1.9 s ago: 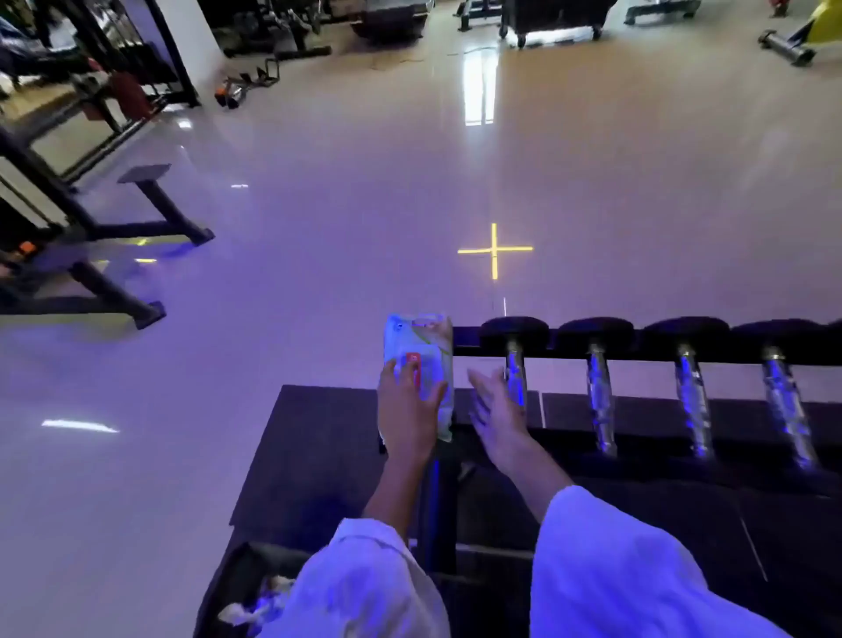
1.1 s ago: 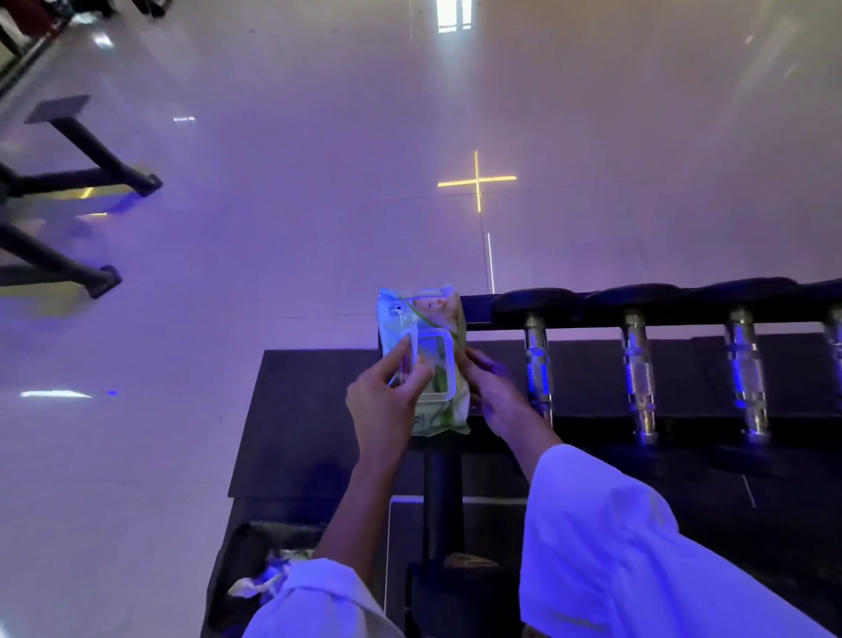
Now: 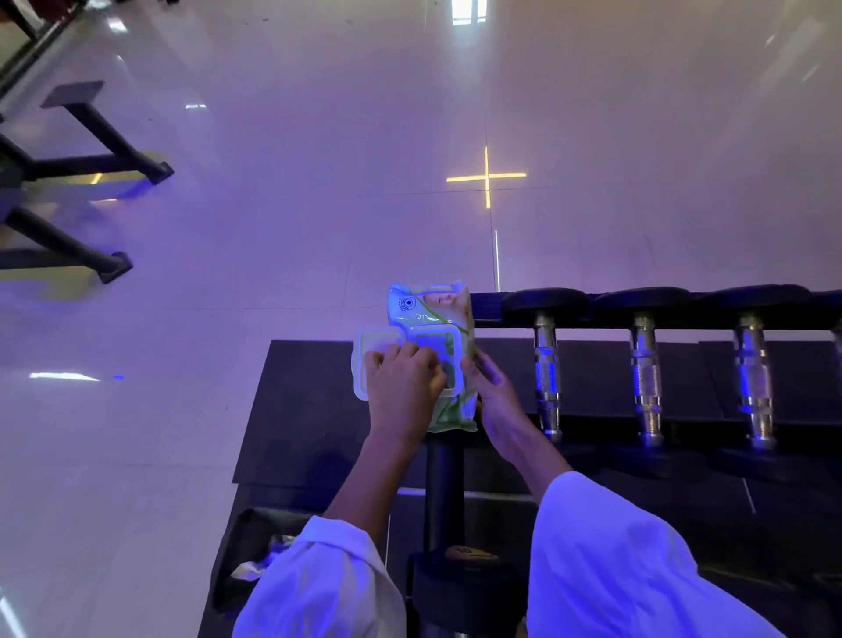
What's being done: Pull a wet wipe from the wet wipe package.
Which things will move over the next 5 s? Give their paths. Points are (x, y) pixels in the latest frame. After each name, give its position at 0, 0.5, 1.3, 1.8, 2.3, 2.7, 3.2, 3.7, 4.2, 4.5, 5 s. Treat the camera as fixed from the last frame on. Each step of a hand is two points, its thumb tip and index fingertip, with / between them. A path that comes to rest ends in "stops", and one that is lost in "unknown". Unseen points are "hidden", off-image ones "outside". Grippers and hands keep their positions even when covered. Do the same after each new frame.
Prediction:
white wet wipe: hidden hidden hidden hidden (435, 360) (425, 364) (402, 364) (412, 393) (408, 438) (418, 443) (422, 426)
left hand: (429, 383)/(430, 386) (435, 370)/(433, 370) (436, 360)/(431, 368) (435, 361)/(435, 373) (441, 356)/(437, 361) (424, 343)/(417, 348) (390, 347)/(398, 348) (417, 351)/(405, 376) (381, 411)/(379, 415) (398, 379)/(418, 382) (432, 367)/(399, 380)
right hand: (458, 361)/(453, 346) (455, 360)/(452, 345) (455, 361)/(451, 345) (455, 361)/(451, 346) (452, 362)/(449, 345) (451, 364)/(451, 346) (451, 363)/(452, 345) (452, 362)/(452, 345) (453, 362)/(453, 346) (469, 346)/(447, 345) (447, 368)/(452, 351)

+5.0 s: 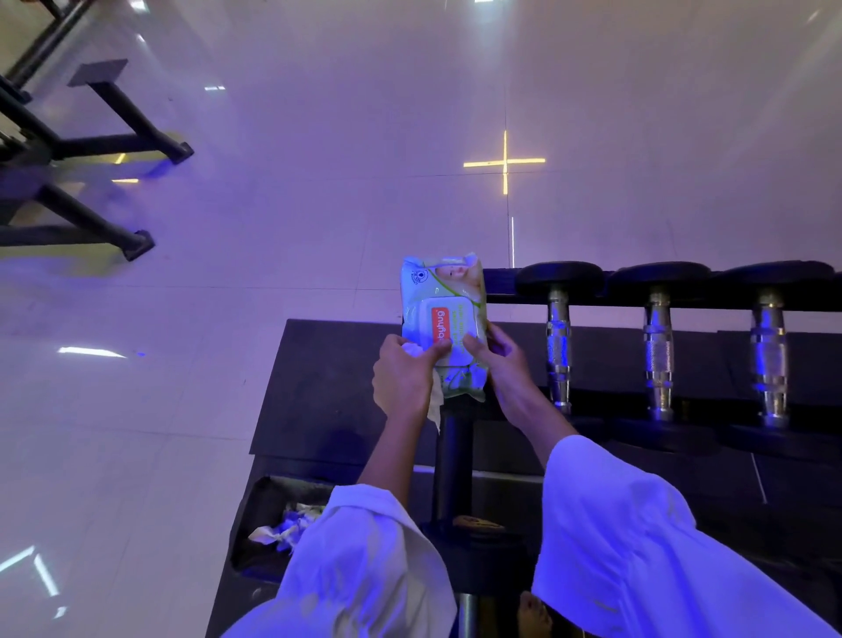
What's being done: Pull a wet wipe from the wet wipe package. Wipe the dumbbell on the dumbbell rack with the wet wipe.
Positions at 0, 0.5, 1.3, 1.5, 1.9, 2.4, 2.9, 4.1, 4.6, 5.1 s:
white wet wipe: (433, 395) (443, 382) (598, 510) (601, 511) (656, 521) (571, 331) (558, 331) (554, 387) (550, 380) (549, 362)
left hand: (445, 337)/(412, 350) (434, 351)/(435, 360) (588, 500)/(593, 487) (596, 488)/(591, 493) (666, 511)/(674, 502) (574, 331)/(564, 305) (539, 347)/(551, 333) (532, 400)/(553, 389) (535, 391)/(551, 379) (540, 376)/(547, 360)
right hand: (460, 340)/(464, 324) (474, 343)/(479, 338) (609, 487)/(596, 482) (654, 497)/(654, 474) (651, 490)/(642, 473) (589, 456)/(590, 407) (592, 466)/(589, 419) (584, 425)/(573, 392) (554, 457)/(566, 424) (566, 423)/(559, 401)

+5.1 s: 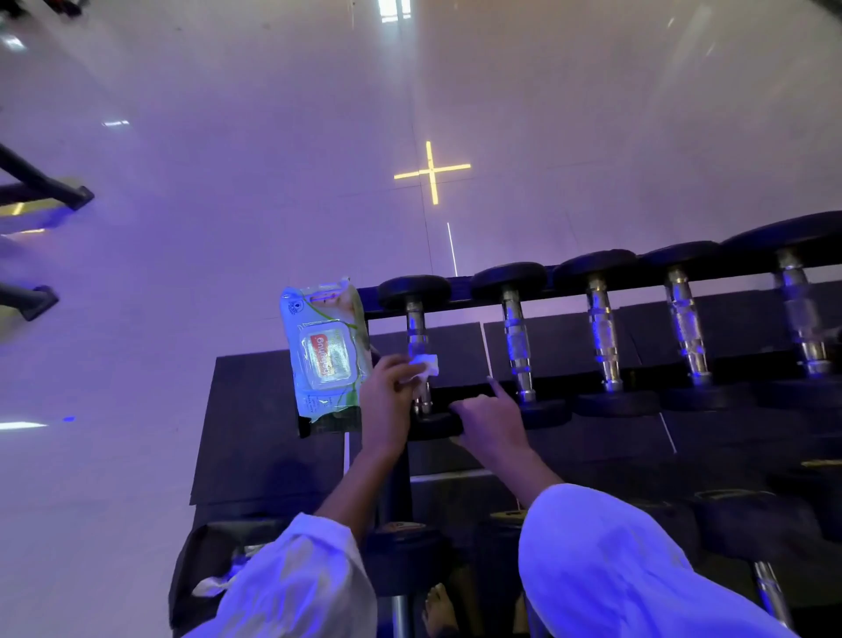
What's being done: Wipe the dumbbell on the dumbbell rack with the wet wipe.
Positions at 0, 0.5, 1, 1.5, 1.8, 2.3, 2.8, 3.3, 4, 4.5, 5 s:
white wet wipe: (424, 367) (430, 385) (410, 375) (407, 343) (425, 395) (436, 404) (417, 378) (411, 321) (442, 312) (403, 312) (458, 384)
left hand: (418, 381)/(422, 366) (428, 395)/(432, 389) (408, 377)/(410, 370) (407, 338)/(417, 327) (422, 404)/(424, 396) (428, 400)/(431, 408) (404, 388)/(412, 385) (404, 338)/(404, 326) (438, 319)/(444, 319) (407, 317)/(405, 322) (453, 363)/(452, 360)
right hand: (448, 419)/(444, 400) (450, 426)/(443, 392) (457, 472)/(451, 426) (459, 470)/(453, 423) (464, 457)/(460, 416) (461, 434)/(463, 406) (462, 420)/(461, 391) (460, 457)/(462, 418) (459, 457)/(461, 419) (461, 454)/(461, 417) (519, 466)/(539, 408)

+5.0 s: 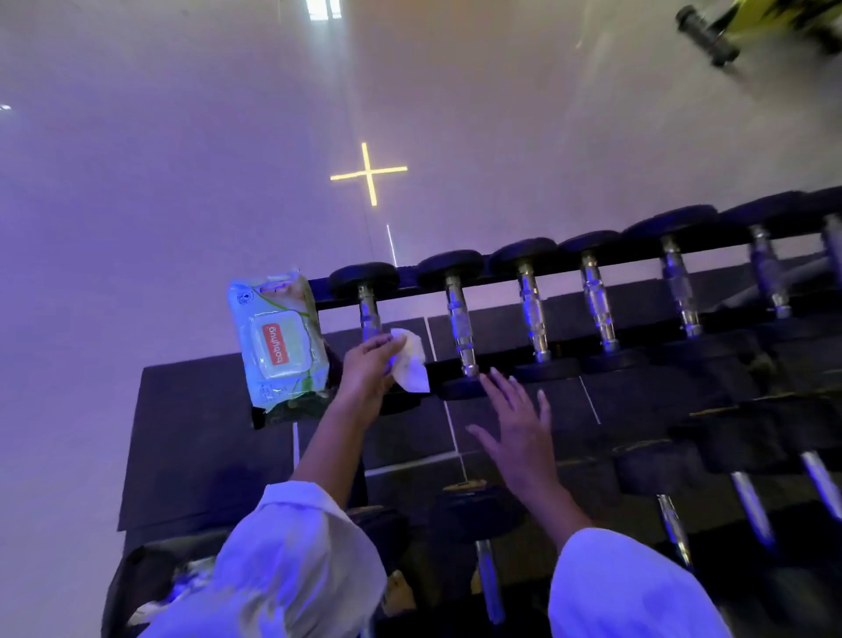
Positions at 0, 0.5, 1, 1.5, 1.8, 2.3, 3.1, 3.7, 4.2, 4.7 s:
white wet wipe: (409, 360) (458, 351) (454, 340) (458, 340) (451, 286) (459, 301) (460, 311) (439, 332) (462, 350) (468, 348)
left hand: (404, 342)/(402, 339) (447, 338)/(446, 333) (454, 347)/(455, 343) (456, 351)/(462, 348) (444, 296)/(451, 286) (459, 309)/(466, 308) (439, 300)/(461, 305) (438, 335)/(445, 327) (464, 365)/(466, 363) (468, 350)/(466, 354)
right hand: (467, 431)/(481, 378) (513, 422)/(523, 378) (498, 372)/(487, 368) (491, 387)/(486, 366) (501, 399)/(506, 383) (490, 384)/(479, 353) (492, 401)/(486, 371) (494, 411)/(489, 376) (492, 390)/(484, 362) (488, 413)/(488, 378)

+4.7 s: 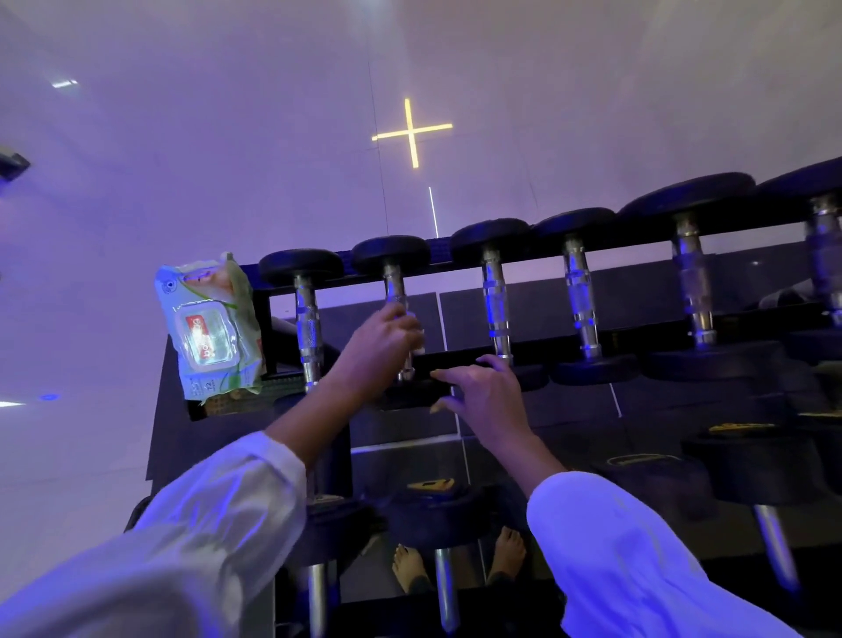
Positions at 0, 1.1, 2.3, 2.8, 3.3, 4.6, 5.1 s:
white wet wipe: (413, 349) hidden (419, 370) (391, 275) (382, 275) (382, 302) (467, 346)
left hand: (412, 351)/(413, 355) (385, 299)/(407, 306) (421, 364)/(417, 360) (395, 280)/(389, 281) (379, 281)/(383, 278) (380, 303)/(374, 297) (446, 342)/(448, 341)
right hand: (431, 424)/(433, 384) (436, 418)/(433, 380) (435, 413)/(447, 385) (433, 411)/(446, 383) (438, 410)/(447, 381) (439, 399)/(441, 361) (543, 425)/(541, 408)

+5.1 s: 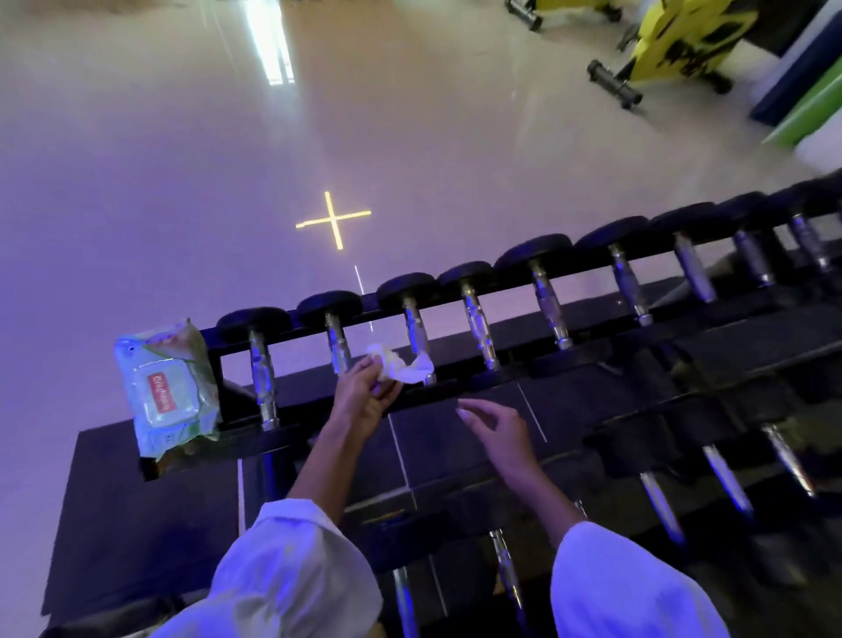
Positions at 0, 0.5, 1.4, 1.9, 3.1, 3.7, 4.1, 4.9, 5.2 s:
white wet wipe: (399, 366) (418, 331) (423, 351) (429, 369) (408, 341) (438, 356) (441, 364) (399, 325) (417, 331)
left hand: (383, 366)/(384, 362) (404, 335)/(403, 322) (415, 353)/(422, 344) (422, 366)/(426, 358) (409, 347)/(422, 345) (442, 364)/(439, 359) (438, 372)/(437, 372) (401, 324)/(399, 315) (410, 335)/(416, 330)
right hand: (461, 413)/(459, 403) (481, 380)/(477, 359) (452, 386)/(449, 380) (453, 421)/(451, 388) (459, 415)/(452, 382) (454, 422)/(452, 386) (453, 422)/(454, 387) (442, 412)/(439, 389) (460, 422)/(450, 391)

